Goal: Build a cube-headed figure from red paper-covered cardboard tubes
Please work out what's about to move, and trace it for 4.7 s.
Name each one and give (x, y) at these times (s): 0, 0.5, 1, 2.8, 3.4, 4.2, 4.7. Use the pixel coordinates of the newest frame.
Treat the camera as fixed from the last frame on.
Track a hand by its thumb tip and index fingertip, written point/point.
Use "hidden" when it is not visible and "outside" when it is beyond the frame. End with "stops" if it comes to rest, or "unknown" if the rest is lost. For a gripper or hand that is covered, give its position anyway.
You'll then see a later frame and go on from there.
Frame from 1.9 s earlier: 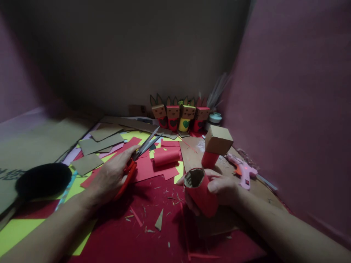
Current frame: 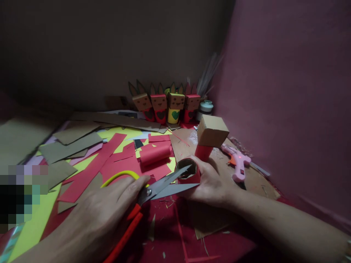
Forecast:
scissors with red and yellow handles: (143, 196) (137, 185) (131, 177) (149, 201) (146, 198) (145, 195) (148, 193)
red paper-covered cardboard tube: (189, 172) (191, 173) (193, 177) (196, 194) (193, 188) (191, 180) (190, 180)
left hand: (132, 202)/(150, 178) (130, 195)/(142, 173) (128, 189)/(139, 169) (143, 211)/(155, 188) (143, 214)/(151, 199) (139, 214)/(145, 199) (142, 211)/(149, 187)
right hand: (182, 195)/(183, 177) (181, 200)/(181, 175) (202, 181)/(180, 165) (195, 212)/(180, 198) (186, 207)/(178, 190) (178, 189)/(180, 176) (177, 190)/(177, 174)

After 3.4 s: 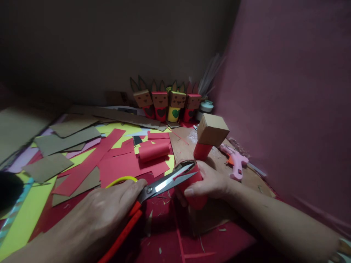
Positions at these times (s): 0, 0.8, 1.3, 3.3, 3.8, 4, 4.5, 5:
scissors with red and yellow handles: (144, 194) (143, 191) (146, 188) (108, 156) (105, 158) (113, 155) (143, 193) (146, 196)
red paper-covered cardboard tube: (192, 184) (190, 177) (189, 177) (190, 173) (197, 181) (196, 181) (192, 183) (191, 186)
left hand: (141, 209)/(149, 195) (137, 209)/(143, 195) (139, 207)/(147, 183) (108, 173)/(110, 170) (104, 168)/(99, 175) (110, 161)/(116, 159) (131, 197)/(153, 174) (142, 204)/(158, 178)
right hand: (184, 202)/(177, 186) (177, 185)/(178, 173) (175, 186)/(176, 171) (189, 185)/(178, 164) (203, 189)/(179, 160) (199, 184)/(182, 170) (191, 189)/(177, 174) (189, 199)/(172, 177)

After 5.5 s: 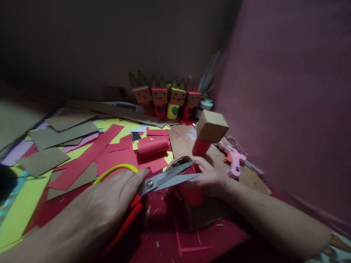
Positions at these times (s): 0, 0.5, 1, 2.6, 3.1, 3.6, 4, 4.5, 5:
scissors with red and yellow handles: (145, 187) (145, 186) (145, 185) (94, 151) (75, 161) stops
red paper-covered cardboard tube: (189, 183) (188, 175) (188, 181) (186, 171) (180, 165) (172, 114) (182, 120) (185, 122) (186, 123)
right hand: (184, 187)/(171, 170) (184, 180)/(175, 165) (180, 187)/(171, 169) (181, 182)/(176, 157) (191, 183)/(194, 145) (215, 131)/(238, 92) (206, 136)/(214, 108) (206, 140)/(213, 109) (205, 141)/(212, 109)

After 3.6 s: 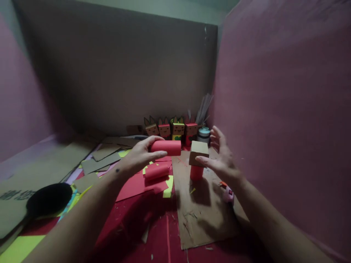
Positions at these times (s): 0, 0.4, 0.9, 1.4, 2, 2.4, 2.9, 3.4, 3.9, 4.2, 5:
red paper-covered cardboard tube: (166, 148) (176, 151) (177, 153) stops
left hand: (170, 152)/(166, 144) (176, 152)/(176, 146) (176, 155)/(177, 148) (176, 156)/(178, 149) (177, 156)/(177, 149) (177, 157)/(177, 150) (177, 156)/(178, 146) (177, 157)/(178, 151) (169, 163)/(177, 142) (171, 163)/(176, 144) (175, 162)/(176, 148)
right hand: (197, 159)/(213, 129) (195, 162)/(204, 138) (196, 165)/(203, 139) stops

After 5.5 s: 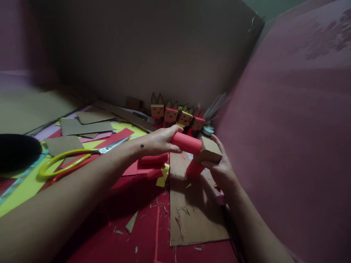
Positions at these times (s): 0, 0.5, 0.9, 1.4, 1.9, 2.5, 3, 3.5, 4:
red paper-covered cardboard tube: (186, 143) (187, 144) (187, 143) (187, 143) (187, 144) (186, 144) (184, 142) (175, 133) (196, 138)
left hand: (181, 151)/(184, 135) (180, 151)/(184, 131) (180, 152)/(184, 132) (177, 152)/(185, 132) (177, 152)/(183, 141) (183, 151)/(188, 138) (183, 150)/(185, 138) (177, 141)/(178, 132) (190, 147)/(199, 140)
right hand: (200, 161)/(212, 135) (201, 162)/(212, 135) (201, 162)/(212, 135) (201, 162)/(212, 135) (201, 162)/(212, 135) (199, 162)/(212, 134) (198, 163)/(215, 134) (193, 155)/(213, 131) (216, 156)/(236, 132)

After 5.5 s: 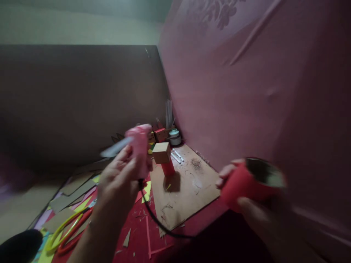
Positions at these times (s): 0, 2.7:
red paper-covered cardboard tube: (250, 186) (171, 182)
pink hot glue gun: (139, 145) (138, 198)
left hand: (146, 155)/(146, 146) (150, 195)/(152, 178)
right hand: (237, 194)/(239, 167) (171, 198)/(166, 185)

